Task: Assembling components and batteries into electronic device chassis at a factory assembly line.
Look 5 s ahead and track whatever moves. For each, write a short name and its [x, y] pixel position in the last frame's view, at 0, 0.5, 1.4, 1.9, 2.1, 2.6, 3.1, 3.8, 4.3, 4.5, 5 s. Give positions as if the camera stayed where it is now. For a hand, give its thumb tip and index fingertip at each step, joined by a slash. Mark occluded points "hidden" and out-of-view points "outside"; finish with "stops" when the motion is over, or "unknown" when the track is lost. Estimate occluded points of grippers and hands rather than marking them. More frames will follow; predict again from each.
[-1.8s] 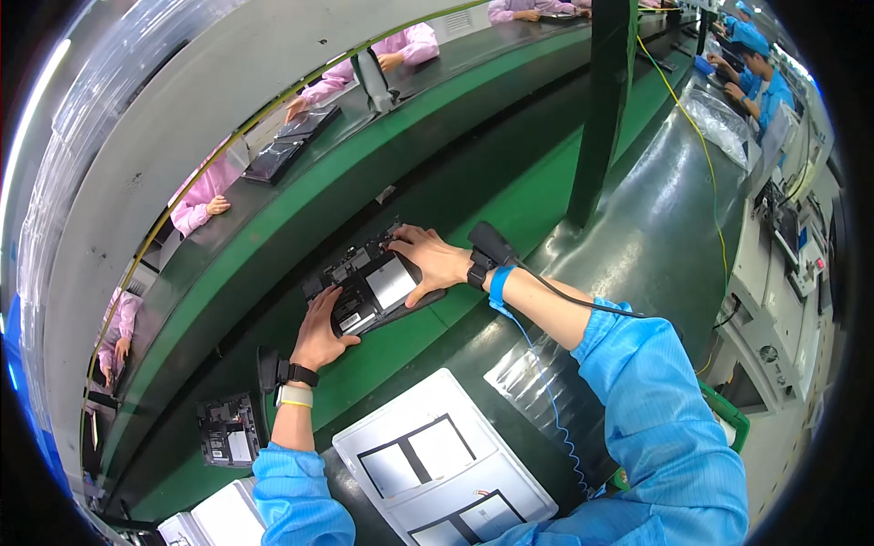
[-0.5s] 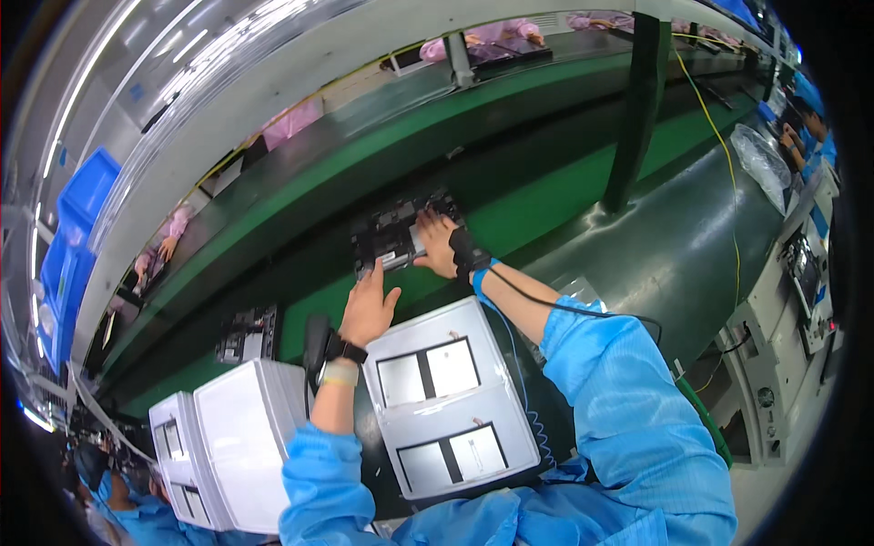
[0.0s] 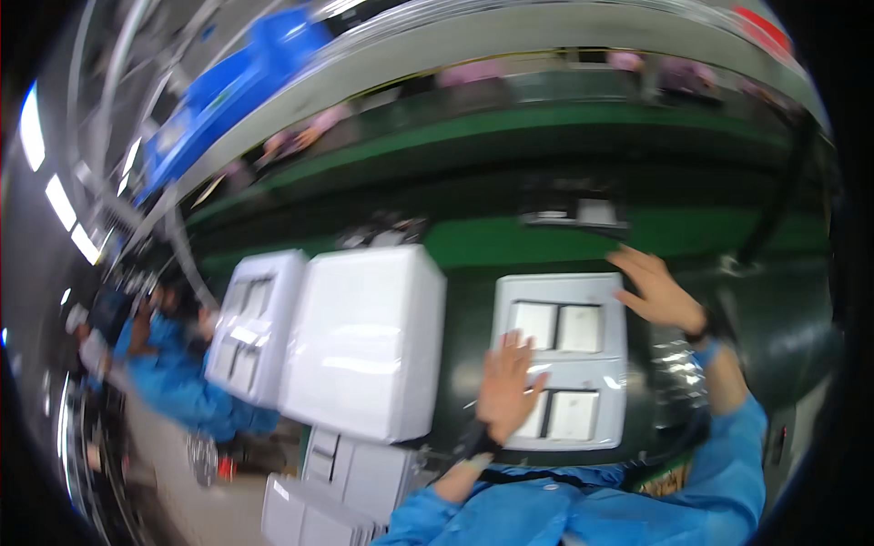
stack of empty white trays: [311, 516] [311, 516] [342, 530] [330, 526] [342, 539] outside outside outside outside outside outside
left hand: [545, 373]/[528, 339] [460, 491]/[459, 478] [298, 486]/[297, 493] [264, 513]/[262, 512] outside outside outside outside outside outside outside
right hand: [618, 294]/[616, 257] [619, 349]/[616, 311] [550, 393]/[554, 368] [353, 515]/[347, 500] [351, 538]/[335, 511] [339, 539]/[352, 507] outside/[367, 527] outside/[291, 510] [348, 536]/[297, 506] [320, 536]/[276, 497] [308, 529]/[288, 501]

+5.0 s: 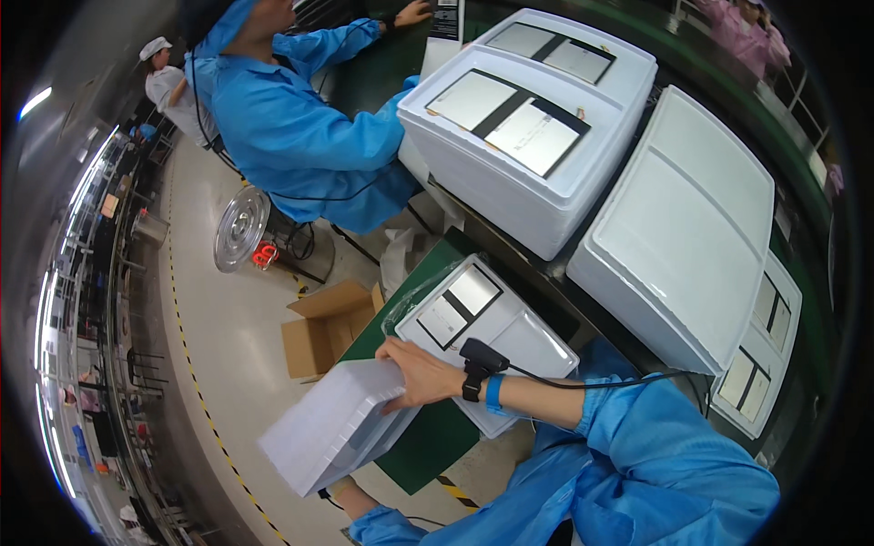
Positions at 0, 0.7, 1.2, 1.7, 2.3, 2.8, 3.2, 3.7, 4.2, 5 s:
stack of empty white trays: [339, 423] [385, 411] [380, 403] [563, 448] [563, 448] [563, 448] [563, 448] [563, 448] hidden hidden
white plastic cover tray: [687, 221] [687, 221] [687, 221] [687, 221] [805, 215] [394, 393] [383, 405] [502, 428] hidden hidden
flat black and silver battery: hidden hidden hidden hidden [719, 185] [719, 185] [719, 185] [719, 185] [719, 185] [789, 214]
left hand: [298, 451]/[306, 427] [351, 429]/[345, 428] [337, 403]/[314, 406] [696, 214]/[714, 185] [714, 191]/[734, 175] [325, 404]/[293, 385] [347, 415]/[326, 424] [317, 344]/[296, 328] [775, 221]/[777, 212] [784, 216]/[785, 185]
right hand: [389, 410]/[377, 355] [399, 409]/[407, 384] [462, 393]/[468, 395] [590, 438]/[587, 437] [773, 393]/[777, 323] [572, 474]/[552, 436] [577, 436]/[560, 415] [612, 444]/[595, 427] [736, 412]/[729, 389] [814, 288]/[815, 270]

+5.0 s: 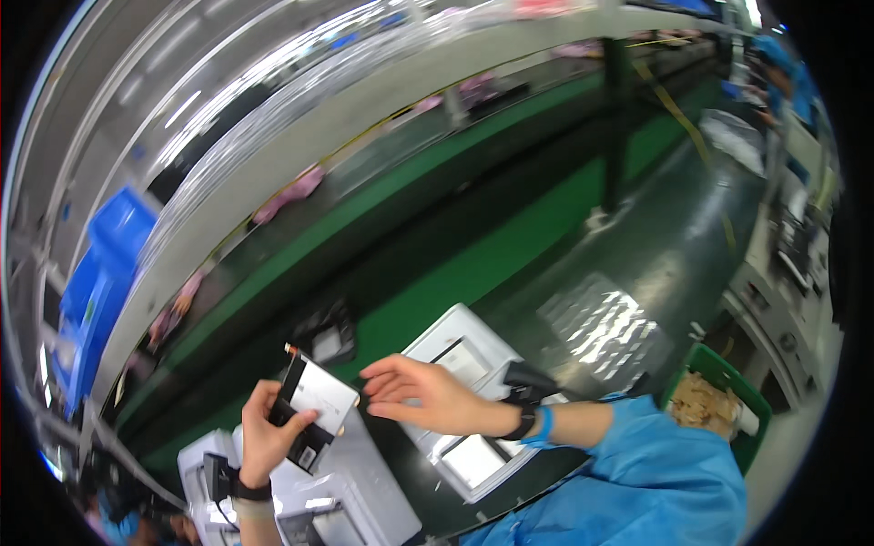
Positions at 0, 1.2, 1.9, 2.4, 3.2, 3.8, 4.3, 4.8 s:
flat black and silver battery: [313, 409] hidden hidden hidden hidden [337, 364] [328, 344] [258, 418]
tan adhesive backing strips: hidden hidden hidden hidden hidden [365, 382] [353, 355] [341, 380]
left hand: [315, 413]/[291, 398] [354, 330]/[351, 332] [393, 299]/[390, 292] [445, 292]/[444, 281] [403, 299]/[416, 290] [307, 346]/[351, 334] [329, 333]/[343, 329] [243, 406]/[261, 382]
right hand: [377, 406]/[368, 384] [382, 337]/[382, 326] [365, 348]/[364, 335] [384, 339]/[388, 325] [365, 371]/[369, 356] [387, 388]/[382, 378] [370, 374]/[363, 370] [369, 376]/[362, 376]

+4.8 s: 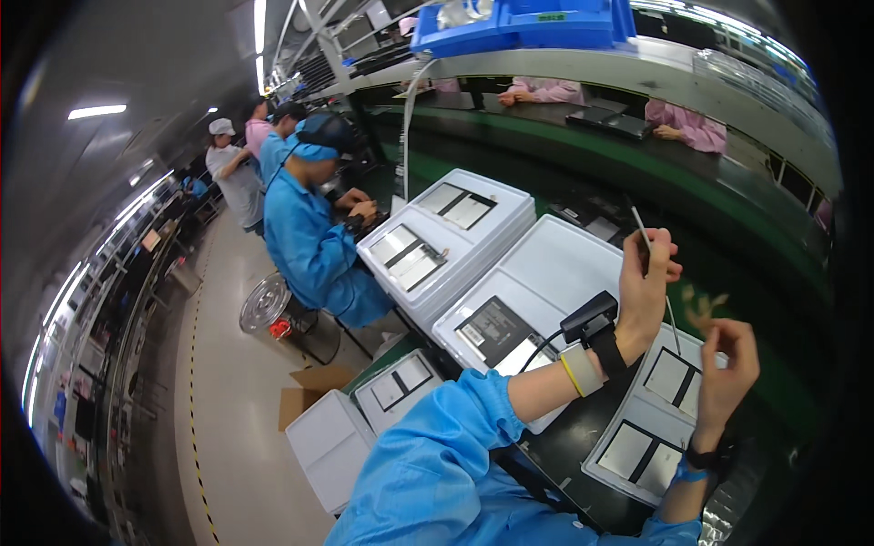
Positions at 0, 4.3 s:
flat black and silver battery: [645, 248] [507, 502]
left hand: [655, 230]/[660, 233] [499, 470]/[553, 462]

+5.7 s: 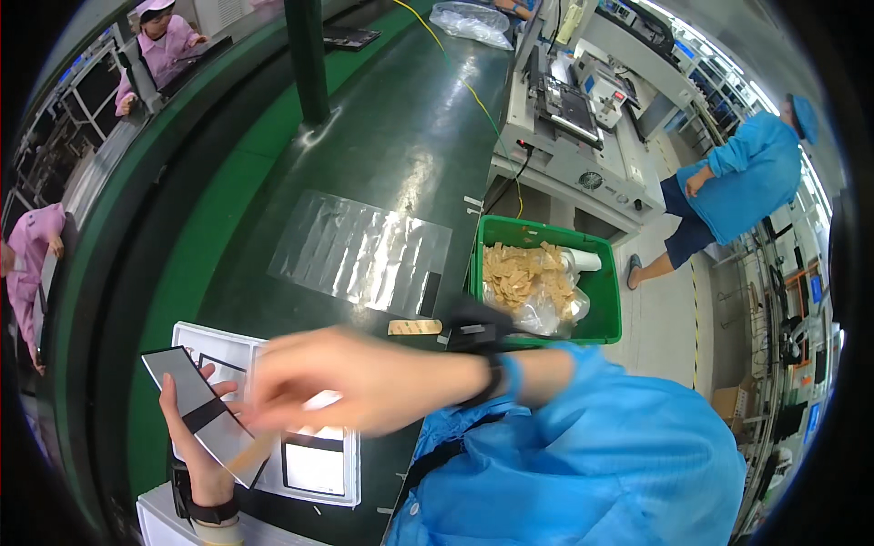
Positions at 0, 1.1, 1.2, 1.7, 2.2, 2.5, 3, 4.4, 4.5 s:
flat black and silver battery: [205, 414] [228, 416] [233, 417] [281, 394] [293, 389] [282, 248] [298, 209] [325, 170] [325, 170]
tan adhesive backing strips: [250, 455] [534, 268] [542, 267] hidden hidden hidden hidden hidden hidden
left hand: [189, 399]/[188, 366] [162, 377]/[250, 366] [161, 379]/[254, 361] [300, 423]/[240, 367] [303, 401]/[253, 367] [277, 402]/[241, 377] [290, 410]/[278, 398] outside outside
right hand: [276, 424]/[271, 417] [546, 273]/[546, 268] [563, 278]/[564, 276] [478, 242]/[478, 250] [273, 344]/[277, 337] [287, 190]/[287, 185] [324, 255]/[317, 247] [263, 342]/[259, 328] [258, 339]/[256, 327]

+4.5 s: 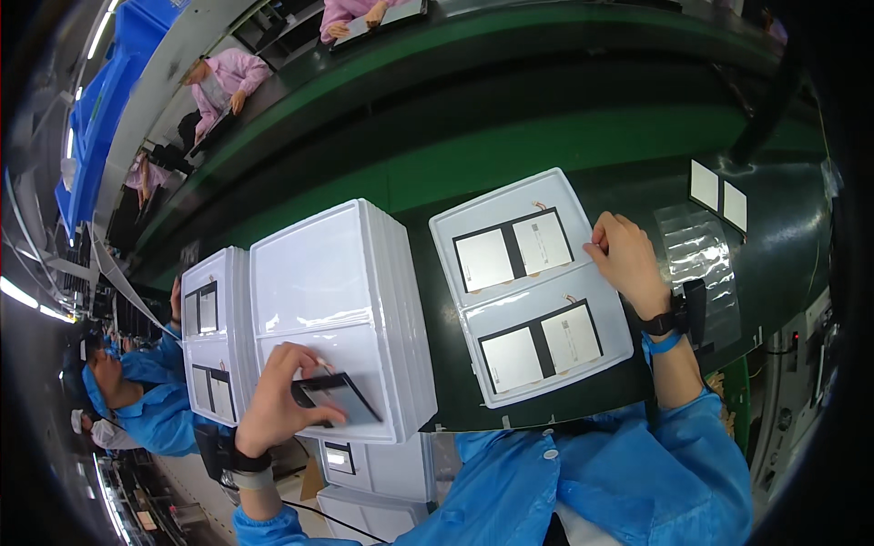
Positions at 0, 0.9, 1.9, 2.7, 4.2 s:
flat black and silver battery: [336, 400] [488, 205] [456, 187] [426, 191] [642, 215]
tan adhesive backing strips: hidden [533, 172] [504, 202] [473, 223] hidden
left hand: [341, 409]/[311, 368] [498, 174]/[491, 162] [459, 157]/[462, 151] [377, 158]/[438, 134] [581, 138]/[568, 132]
right hand: [591, 245]/[601, 237] [551, 177]/[546, 169] [498, 238]/[499, 225] [470, 290]/[477, 274] [725, 321]/[723, 317]

